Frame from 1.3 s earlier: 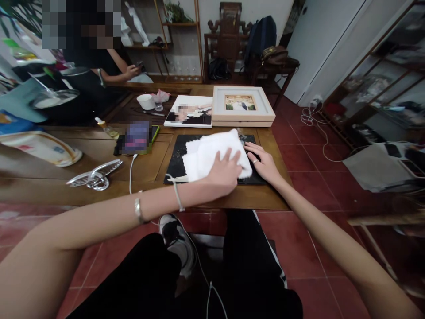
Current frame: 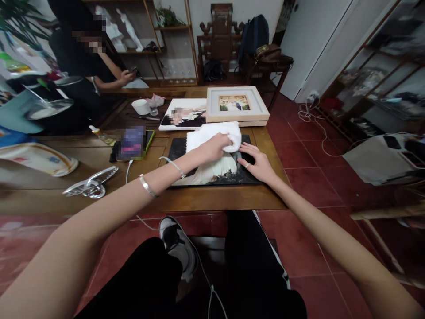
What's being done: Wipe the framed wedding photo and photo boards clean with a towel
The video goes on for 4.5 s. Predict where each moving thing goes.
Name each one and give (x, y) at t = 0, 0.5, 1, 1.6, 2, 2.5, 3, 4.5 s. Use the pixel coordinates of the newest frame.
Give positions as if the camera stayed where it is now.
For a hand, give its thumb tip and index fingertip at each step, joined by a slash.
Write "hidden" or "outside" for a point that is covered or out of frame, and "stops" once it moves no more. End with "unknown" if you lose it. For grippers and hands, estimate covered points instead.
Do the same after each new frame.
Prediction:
white folded towel: (212, 142) (212, 167) (203, 141) (197, 159) (177, 170) (174, 153) (165, 188) (211, 183)
left hand: (219, 150)/(229, 151) (228, 185)/(232, 185) (208, 153)/(222, 155) (195, 177)/(209, 181) (176, 193)/(193, 194) (168, 169)/(185, 172) (160, 213)/(176, 216) (223, 199)/(230, 200)

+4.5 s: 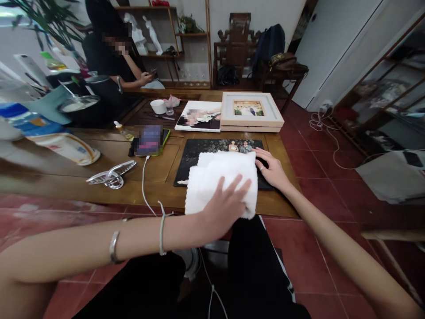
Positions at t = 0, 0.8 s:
white folded towel: (222, 184) (226, 192)
left hand: (233, 202)/(240, 203) (243, 214)/(248, 213)

